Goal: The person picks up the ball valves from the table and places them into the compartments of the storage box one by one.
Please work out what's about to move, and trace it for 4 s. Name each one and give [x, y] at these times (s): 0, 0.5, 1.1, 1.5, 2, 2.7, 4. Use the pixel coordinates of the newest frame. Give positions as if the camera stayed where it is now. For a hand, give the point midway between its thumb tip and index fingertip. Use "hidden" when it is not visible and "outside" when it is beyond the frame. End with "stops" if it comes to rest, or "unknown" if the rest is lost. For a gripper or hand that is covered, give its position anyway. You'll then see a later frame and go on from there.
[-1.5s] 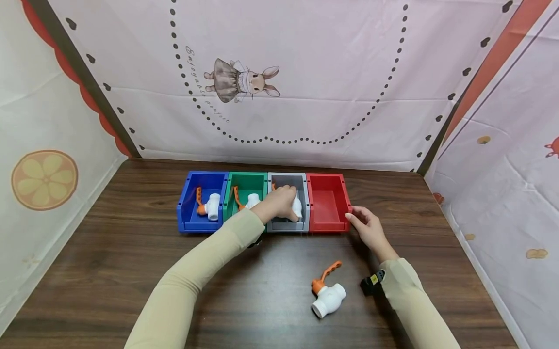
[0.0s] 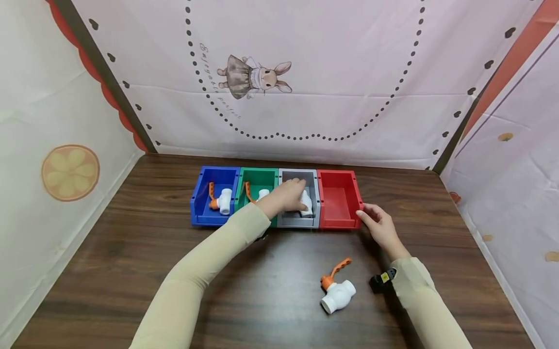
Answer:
left hand: [304, 196] [323, 206] [337, 282] [340, 295] [340, 303] [337, 303] [340, 299]

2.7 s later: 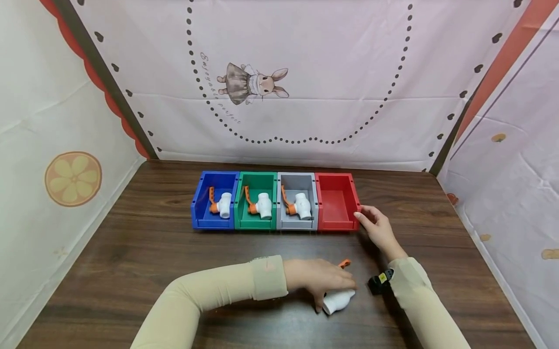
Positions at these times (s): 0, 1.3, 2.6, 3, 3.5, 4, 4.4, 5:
white ball valve with orange handle: [336, 298] [339, 293] [351, 268] [353, 253] [353, 238] [354, 223] [350, 215] [350, 204]
left hand: [336, 303] [339, 298] [353, 271] [357, 258] [357, 242] [359, 227] [354, 219] [353, 207]

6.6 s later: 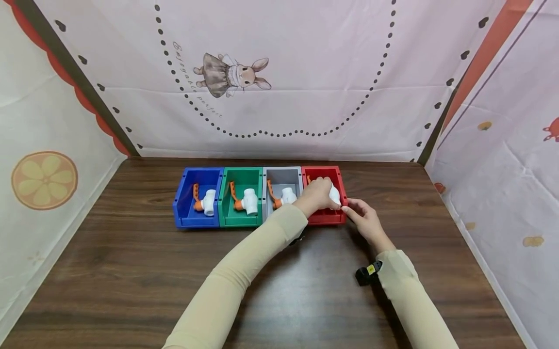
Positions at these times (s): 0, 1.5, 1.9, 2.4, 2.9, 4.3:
white ball valve with orange handle: [333, 196] [332, 202] [333, 203] [333, 203] [332, 203] [326, 206]

